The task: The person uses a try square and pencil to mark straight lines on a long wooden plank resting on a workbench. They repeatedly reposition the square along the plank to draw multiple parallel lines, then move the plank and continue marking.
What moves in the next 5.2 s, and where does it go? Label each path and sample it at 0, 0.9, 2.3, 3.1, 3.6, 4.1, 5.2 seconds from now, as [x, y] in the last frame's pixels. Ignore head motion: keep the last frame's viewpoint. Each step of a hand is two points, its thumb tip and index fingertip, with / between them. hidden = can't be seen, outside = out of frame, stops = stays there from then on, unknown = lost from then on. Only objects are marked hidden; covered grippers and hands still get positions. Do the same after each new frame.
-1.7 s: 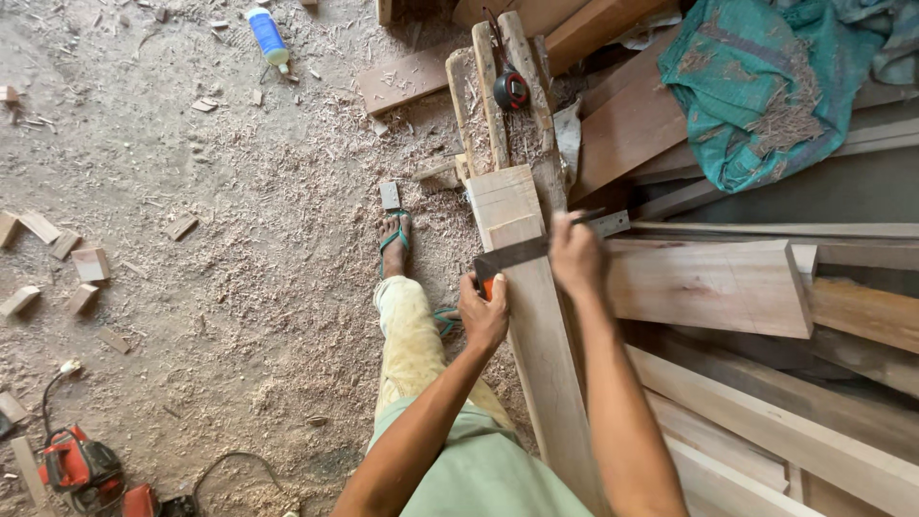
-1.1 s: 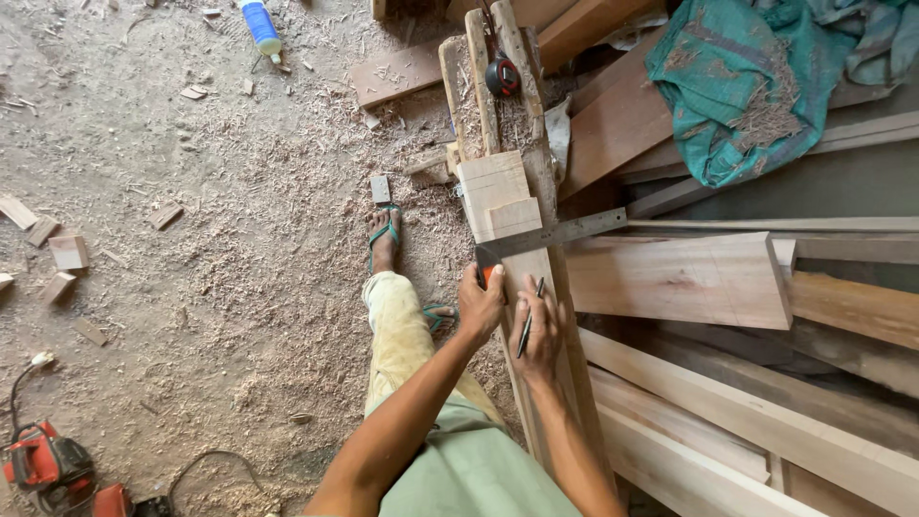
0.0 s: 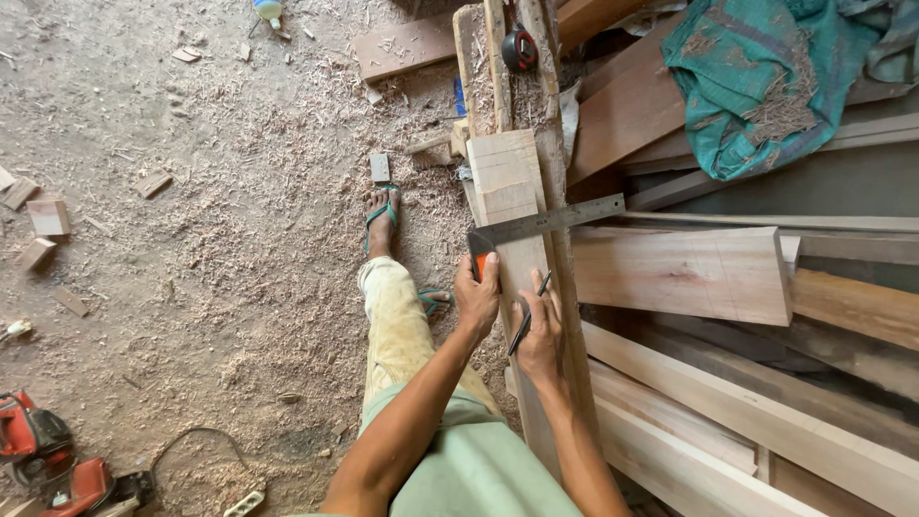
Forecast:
metal try square with orange handle: [528, 225] [529, 226] [525, 228] [522, 226] [528, 223] [547, 285] [502, 425]
black pencil: [528, 314] [540, 316] [566, 209] [572, 199] [564, 313] [599, 384] [393, 446]
long narrow wooden plank: [543, 359] [531, 423] stops
left hand: [493, 255]/[493, 257] [492, 254]/[487, 261] [492, 252]/[484, 264] [490, 253]/[482, 261] [486, 255]/[481, 259] [508, 333]/[510, 315] [402, 481]/[436, 449]
right hand: [518, 304]/[524, 290] [538, 289]/[538, 273] [543, 203]/[548, 211] [548, 194]/[551, 205] [566, 293]/[562, 291] [591, 372]/[589, 367] [394, 451]/[403, 442]

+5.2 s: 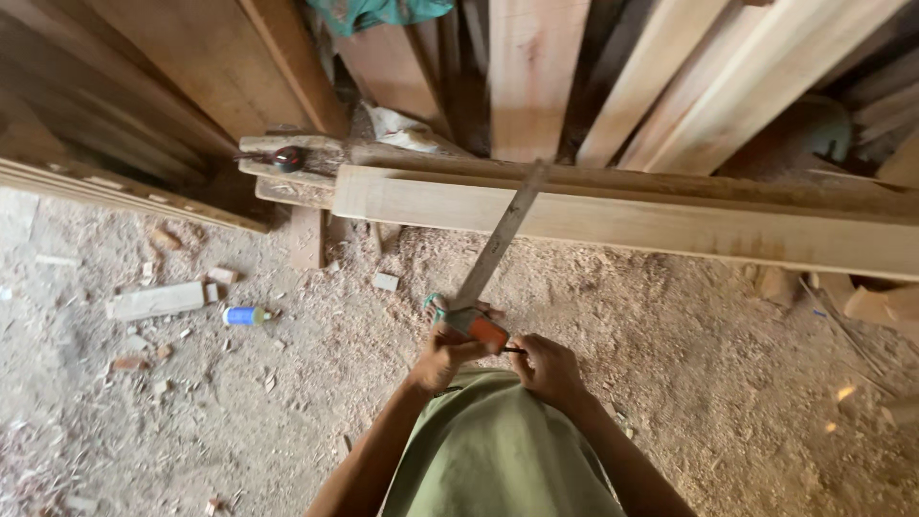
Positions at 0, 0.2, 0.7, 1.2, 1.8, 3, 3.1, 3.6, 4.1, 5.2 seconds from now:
metal try square with orange handle: [490, 258] [559, 311] [613, 322] [690, 257] [763, 236] [773, 217] [771, 217] [771, 216] [771, 215] [763, 208]
black pencil: [514, 350] [555, 370] [652, 416] [706, 323] [770, 288] [771, 272] [770, 272] [771, 271] [773, 272] [813, 254]
left hand: [491, 349]/[491, 315] [567, 406]/[570, 360] [618, 414]/[610, 368] [697, 334]/[691, 301] [738, 296]/[766, 257] [732, 282]/[770, 253] [729, 282]/[767, 252] [729, 280]/[766, 251] [728, 281]/[764, 250] [708, 283]/[750, 248]
right hand: [517, 351]/[516, 342] [561, 378]/[562, 362] [646, 414]/[631, 414] [695, 323]/[678, 324] [753, 284]/[737, 289] [754, 263]/[740, 276] [753, 263]/[739, 275] [756, 263]/[738, 275] [756, 262]/[739, 275] [802, 228]/[792, 224]

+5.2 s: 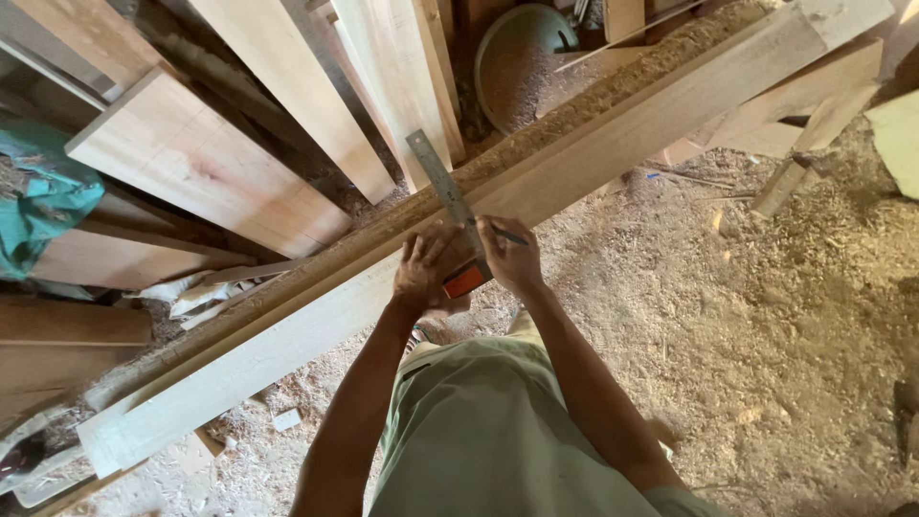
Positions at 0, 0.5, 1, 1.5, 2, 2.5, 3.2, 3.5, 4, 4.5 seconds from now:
metal try square with orange handle: [458, 208] [457, 207] [467, 207] [471, 209] [470, 209] [468, 207] [476, 198] [494, 194] stops
black pencil: [508, 236] [501, 229] [517, 248] [520, 244] [553, 226] [542, 232] [527, 239] [545, 235] [545, 231] [556, 220]
left hand: [463, 305]/[474, 250] [466, 301]/[472, 254] [472, 294]/[486, 251] [477, 289]/[487, 249] [474, 293]/[488, 246] [469, 296]/[486, 251] [481, 295]/[495, 249] [497, 277]/[507, 237] [508, 274]/[511, 234] [501, 280]/[511, 234]
right hand: [479, 223]/[478, 218] [479, 218]/[480, 213] [498, 255]/[496, 262] [499, 252]/[493, 261] [527, 225]/[517, 236] [511, 239]/[513, 248] [515, 243]/[509, 254] [520, 242]/[516, 248] [525, 240]/[512, 243] [548, 219]/[534, 234]

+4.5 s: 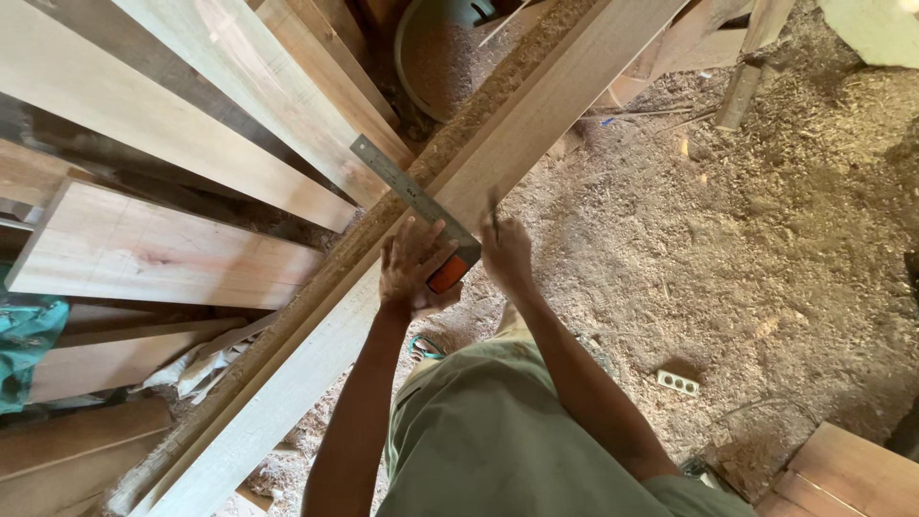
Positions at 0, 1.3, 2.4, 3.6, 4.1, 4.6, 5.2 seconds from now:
metal try square with orange handle: [425, 205] [430, 201] [434, 198] [431, 197] [515, 144] [607, 57] outside
black pencil: [494, 215] [490, 232] [497, 220] [522, 209] [584, 176] [671, 92] outside
left hand: [458, 290]/[454, 243] [459, 287]/[457, 243] [468, 277]/[463, 235] [467, 283]/[465, 235] [545, 235]/[532, 213] [639, 130]/[631, 107] [719, 31]/outside
right hand: [485, 218]/[478, 234] [475, 243]/[472, 247] [474, 236]/[470, 246] [508, 208]/[508, 217] [568, 197]/[562, 204] [656, 106]/[648, 123] [718, 13]/[707, 28]

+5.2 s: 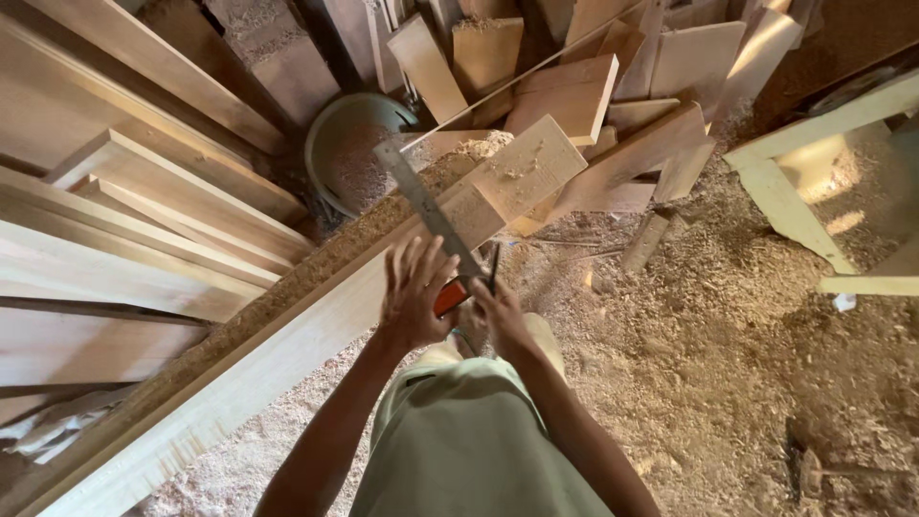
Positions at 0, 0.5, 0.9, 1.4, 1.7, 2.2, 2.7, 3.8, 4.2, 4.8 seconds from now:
metal try square with orange handle: [442, 228] [437, 218] [437, 217] [440, 218] [435, 215] [431, 210] [434, 211] [443, 204] stops
black pencil: [494, 267] [490, 252] [489, 249] [502, 237] [479, 215] [472, 222] [540, 219] [500, 244] [539, 197] [463, 173]
left hand: [465, 308]/[453, 257] [453, 303]/[449, 256] [457, 301]/[455, 255] [455, 300]/[453, 253] [444, 303]/[455, 257] [443, 304]/[455, 257] [452, 303]/[455, 259] [465, 294]/[463, 249] [455, 291]/[463, 250] [461, 298]/[464, 248]
right hand: [476, 283]/[471, 290] [471, 266]/[466, 268] [471, 266]/[466, 267] [495, 247]/[486, 256] [462, 211]/[462, 202] [454, 219]/[452, 211] [522, 221]/[507, 229] [477, 255]/[480, 267] [511, 199]/[498, 210] [455, 192]/[458, 189]

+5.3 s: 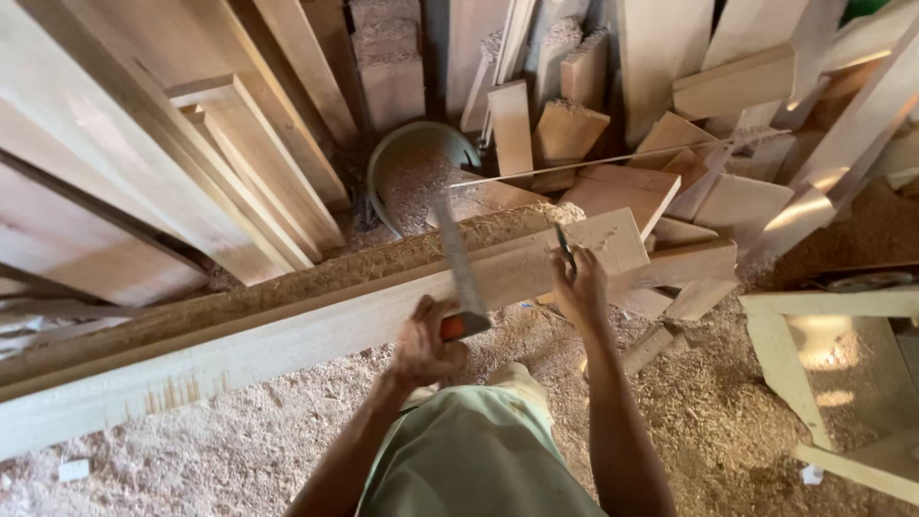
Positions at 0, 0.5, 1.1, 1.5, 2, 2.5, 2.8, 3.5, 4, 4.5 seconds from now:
metal try square with orange handle: [461, 273] [346, 291] [367, 280] [423, 272] [484, 273] [502, 243] [503, 240] [501, 238] [504, 240] [505, 246]
black pencil: [564, 250] [552, 242] [590, 245] [582, 287] [537, 321] [536, 299] [538, 295] [537, 292] [555, 298] [590, 319]
long narrow wooden plank: [251, 352] [258, 353] [235, 357] [254, 353] [285, 342] [275, 340] stops
left hand: [457, 349]/[449, 308] [346, 360]/[335, 326] [352, 338]/[344, 328] [408, 323]/[399, 315] [505, 343]/[498, 318] [494, 333]/[505, 286] stops
right hand: [553, 250]/[556, 252] [528, 253]/[560, 247] [573, 239]/[582, 240] [571, 270]/[575, 266] [516, 324]/[507, 321] [512, 302]/[504, 302] [512, 299]/[505, 302] [518, 299]/[509, 300] [540, 282]/[534, 280] [574, 301]/[562, 296]

